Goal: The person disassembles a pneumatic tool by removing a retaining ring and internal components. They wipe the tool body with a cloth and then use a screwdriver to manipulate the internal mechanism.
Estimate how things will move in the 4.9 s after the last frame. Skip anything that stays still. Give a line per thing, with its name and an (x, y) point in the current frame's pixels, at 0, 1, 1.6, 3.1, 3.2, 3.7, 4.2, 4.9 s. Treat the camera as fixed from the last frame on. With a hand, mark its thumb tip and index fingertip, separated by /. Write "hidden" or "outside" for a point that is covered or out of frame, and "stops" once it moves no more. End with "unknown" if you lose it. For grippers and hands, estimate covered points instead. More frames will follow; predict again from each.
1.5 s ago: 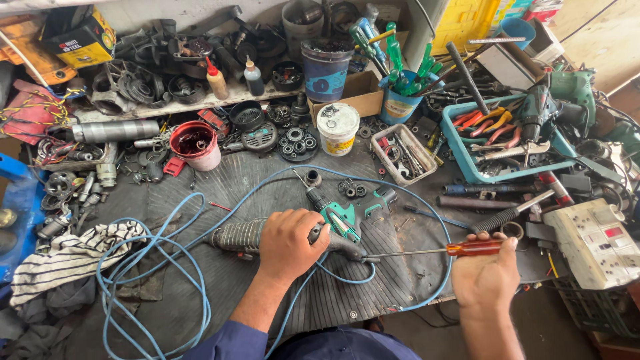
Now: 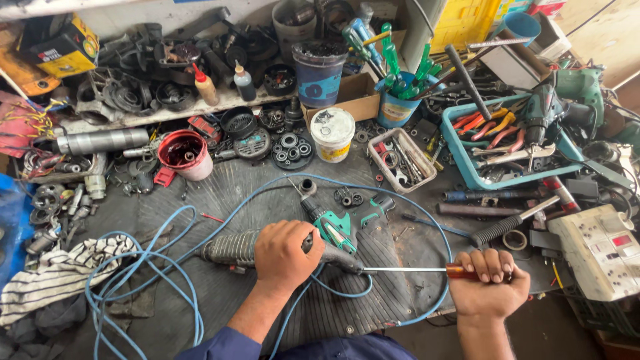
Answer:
long screwdriver with orange-red handle: (445, 270) (440, 265) (440, 274) hidden (447, 287) (444, 285) (439, 275) (444, 269)
left hand: (317, 231)/(311, 235) (315, 235)/(309, 238) (314, 236)/(309, 237) (316, 267)/(292, 252) (316, 265)/(291, 251) (316, 261)/(292, 249) (315, 257)/(289, 245) (320, 259)/(303, 237)
right hand: (509, 262)/(507, 269) (502, 253)/(496, 251) (504, 266)/(496, 281) unknown

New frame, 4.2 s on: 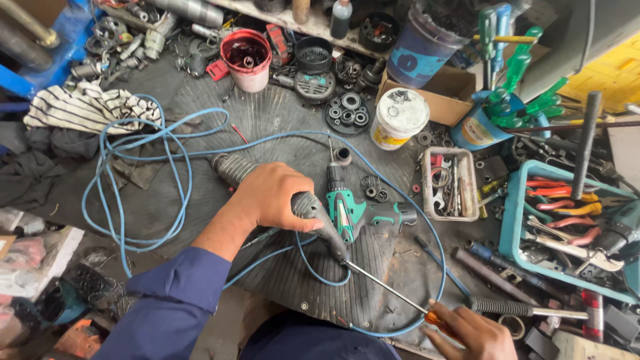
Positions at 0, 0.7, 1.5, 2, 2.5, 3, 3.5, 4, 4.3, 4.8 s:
long screwdriver with orange-red handle: (420, 310) (427, 307) (431, 296) (431, 297) (431, 295) (432, 289) (433, 291) (430, 297) stops
left hand: (317, 227)/(300, 202) (321, 232)/(317, 203) (324, 224)/(328, 204) stops
right hand: (436, 328)/(440, 304) (497, 342)/(487, 335) (501, 321)/(491, 319) (498, 332)/(490, 321) (499, 329)/(487, 322) (510, 323)/(490, 308) (510, 317)/(495, 311) (506, 320)/(491, 317) (505, 326)/(490, 314) (511, 333)/(480, 317)

